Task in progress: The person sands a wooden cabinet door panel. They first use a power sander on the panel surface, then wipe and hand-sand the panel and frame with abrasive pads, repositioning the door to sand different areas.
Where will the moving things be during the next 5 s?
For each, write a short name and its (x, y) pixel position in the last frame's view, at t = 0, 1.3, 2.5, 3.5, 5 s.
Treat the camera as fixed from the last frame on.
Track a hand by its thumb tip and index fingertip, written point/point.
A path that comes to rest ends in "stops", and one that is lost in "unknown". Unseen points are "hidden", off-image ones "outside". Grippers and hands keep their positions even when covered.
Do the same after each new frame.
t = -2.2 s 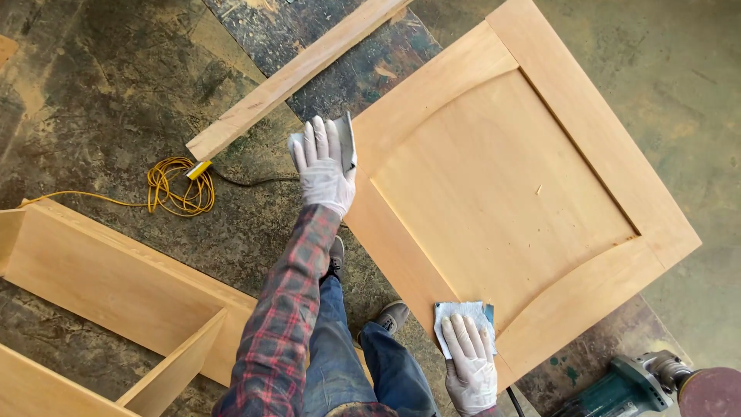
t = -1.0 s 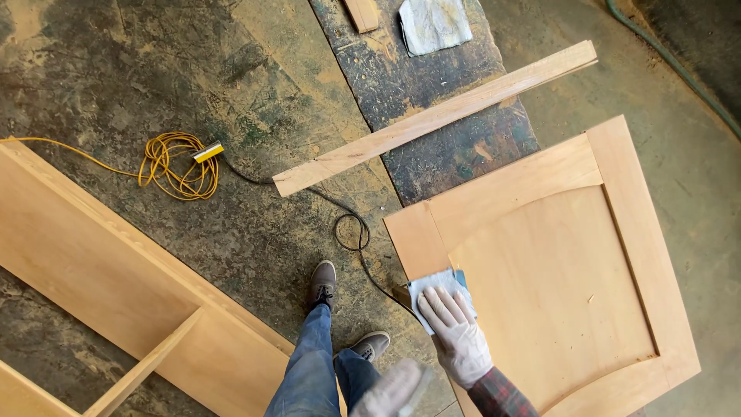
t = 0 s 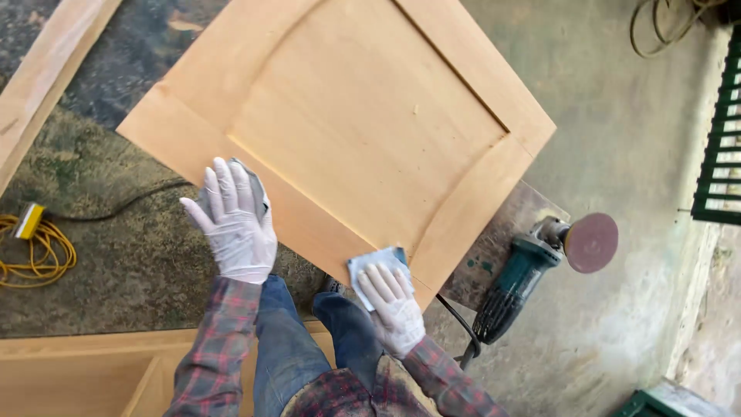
light blue sandpaper with dark blue corner: (380, 273) (513, 192) (412, 50) (459, 89) outside
folded grey abrasive pad: (241, 191) (274, 181) (285, 187) (269, 200) (287, 182)
left hand: (269, 199)/(233, 161) (292, 212)/(314, 176) (300, 221)/(327, 177) (286, 222)/(308, 184) (296, 202)/(319, 177)
right hand: (370, 304)/(360, 272) (493, 200)/(512, 180) (393, 76)/(405, 41) (434, 83)/(454, 65) (292, 45)/(264, 4)

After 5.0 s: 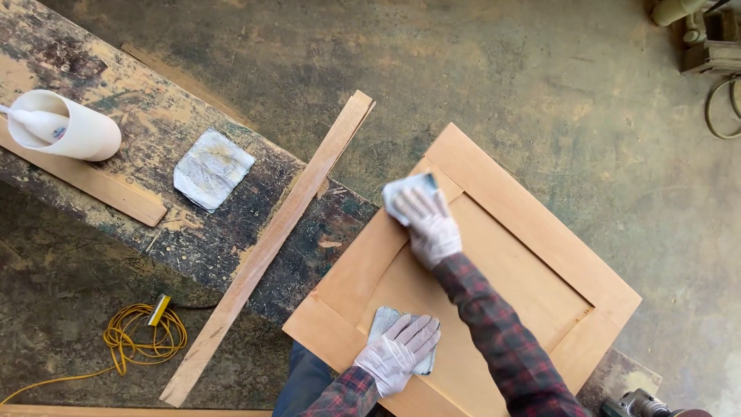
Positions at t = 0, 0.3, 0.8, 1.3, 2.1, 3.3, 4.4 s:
light blue sandpaper with dark blue corner: (410, 196) (347, 278) (420, 220) (442, 173) (441, 197) (590, 343) (254, 294)
folded grey abrasive pad: (403, 339) (402, 341) (401, 343) (403, 340) (396, 342) (401, 333) (256, 306)
left hand: (413, 362)/(429, 334) (418, 362)/(429, 333) (413, 365)/(439, 333) (412, 367)/(437, 336) (408, 368)/(432, 334) (407, 357)/(440, 327) (259, 297)/(245, 270)
right hand: (411, 231)/(393, 207) (383, 280)/(356, 257) (418, 259)/(397, 239) (421, 205)/(411, 187) (436, 226)/(425, 205) (556, 339)/(575, 327) outside/(420, 402)

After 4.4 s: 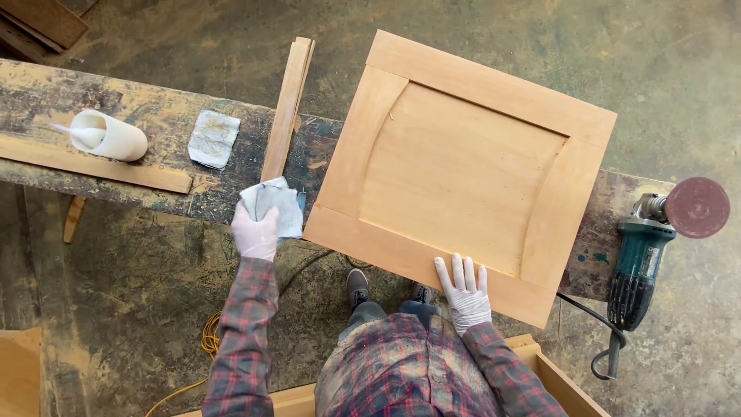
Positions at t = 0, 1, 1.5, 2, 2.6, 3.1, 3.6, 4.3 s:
wooden cabinet door: (457, 180) (450, 218) (527, 143) (544, 100) (468, 160) (472, 156) stops
light blue sandpaper with dark blue corner: (273, 204) (284, 175) (284, 175) (284, 175) (284, 175) (284, 175) (280, 173) (431, 176)
folded grey abrasive pad: (281, 220) (280, 205) (279, 198) (279, 198) (279, 198) (279, 198) (271, 194) (360, 180)
left hand: (279, 209)/(263, 194) (284, 208)/(284, 191) outside/(301, 28) (355, 111)/(340, 104) (337, 150)/(335, 163) (266, 190)/(234, 197) (274, 202)/(274, 198) (358, 220)/(367, 183)
right hand: (447, 294)/(442, 257) (451, 319)/(448, 276) (657, 188)/(677, 145) outside (516, 44)/(530, 55) (496, 46)/(509, 38) (268, 207)/(278, 158) (422, 202)/(425, 167)

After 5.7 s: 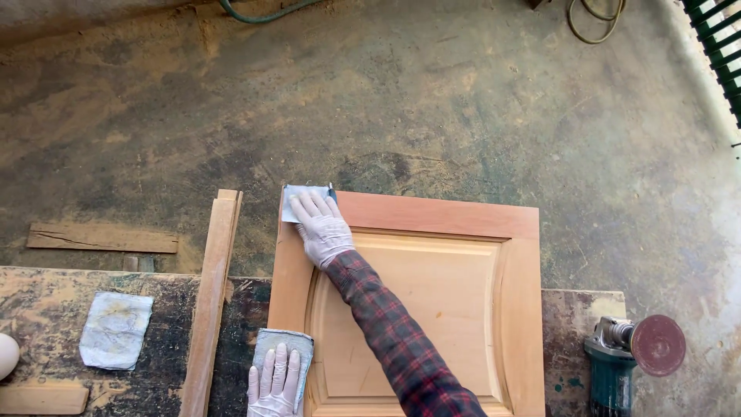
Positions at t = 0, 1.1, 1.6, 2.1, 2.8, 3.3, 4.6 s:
light blue sandpaper with dark blue corner: (308, 203) (265, 297) (286, 182) (306, 187) (293, 413) outside outside
folded grey abrasive pad: (282, 359) (275, 367) (267, 359) (259, 352) (91, 383) (254, 361) (321, 315)
right hand: (314, 223)/(312, 190) (282, 298)/(249, 282) (282, 222)/(264, 198) (297, 225)/(286, 198) outside/(280, 402) outside outside/(507, 412)

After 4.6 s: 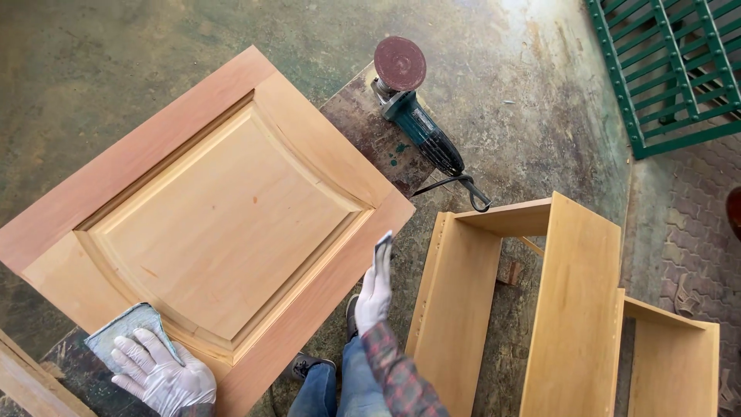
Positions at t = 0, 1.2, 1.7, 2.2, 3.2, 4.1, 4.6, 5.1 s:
light blue sandpaper with dark blue corner: (383, 253) (411, 216) (344, 168) (297, 117) (292, 135) (279, 120) (289, 129) (287, 128)
folded grey abrasive pad: (131, 337) (128, 340) (145, 339) (162, 352) (151, 343) stops
left hand: (178, 343)/(141, 336) (172, 343)/(135, 337) (186, 341)/(150, 329) (202, 350)/(170, 343) (197, 347)/(157, 334) stops
right hand: (372, 269)/(380, 249) (398, 228)/(398, 218) (330, 183)/(330, 161) (306, 144)/(288, 121) (291, 156)/(275, 134) (291, 137)/(269, 129) (302, 148)/(278, 138) (297, 145)/(276, 136)

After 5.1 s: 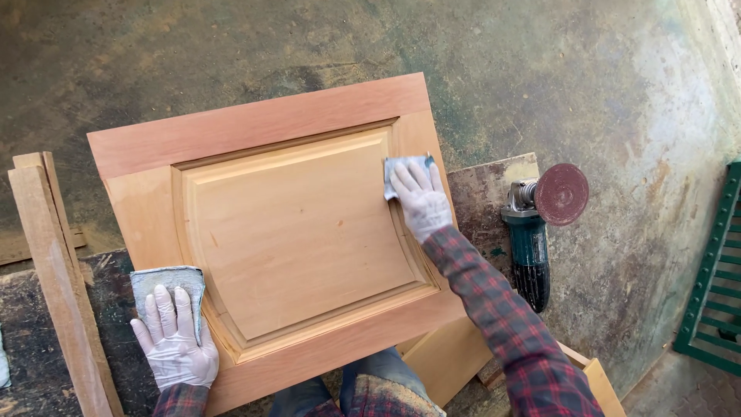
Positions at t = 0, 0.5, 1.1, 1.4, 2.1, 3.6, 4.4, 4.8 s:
light blue sandpaper with dark blue corner: (409, 176) (421, 230) (415, 221) (411, 212) (415, 228) (205, 267) (219, 320) (215, 322)
folded grey abrasive pad: (168, 298) (165, 298) (168, 296) (167, 302) (138, 308) (126, 319) (120, 315) (120, 323)
left hand: (206, 322)/(179, 291) (203, 321)/(177, 292) (204, 320)/(176, 289) (203, 322)/(175, 292) (173, 320)/(136, 303) (169, 330)/(122, 315) stops
right hand: (407, 197)/(394, 178) (416, 243)/(407, 223) (414, 236)/(402, 215) (406, 222)/(397, 197) (410, 245)/(399, 227) (206, 289)/(186, 271) (224, 341)/(201, 324) (212, 338)/(192, 326)

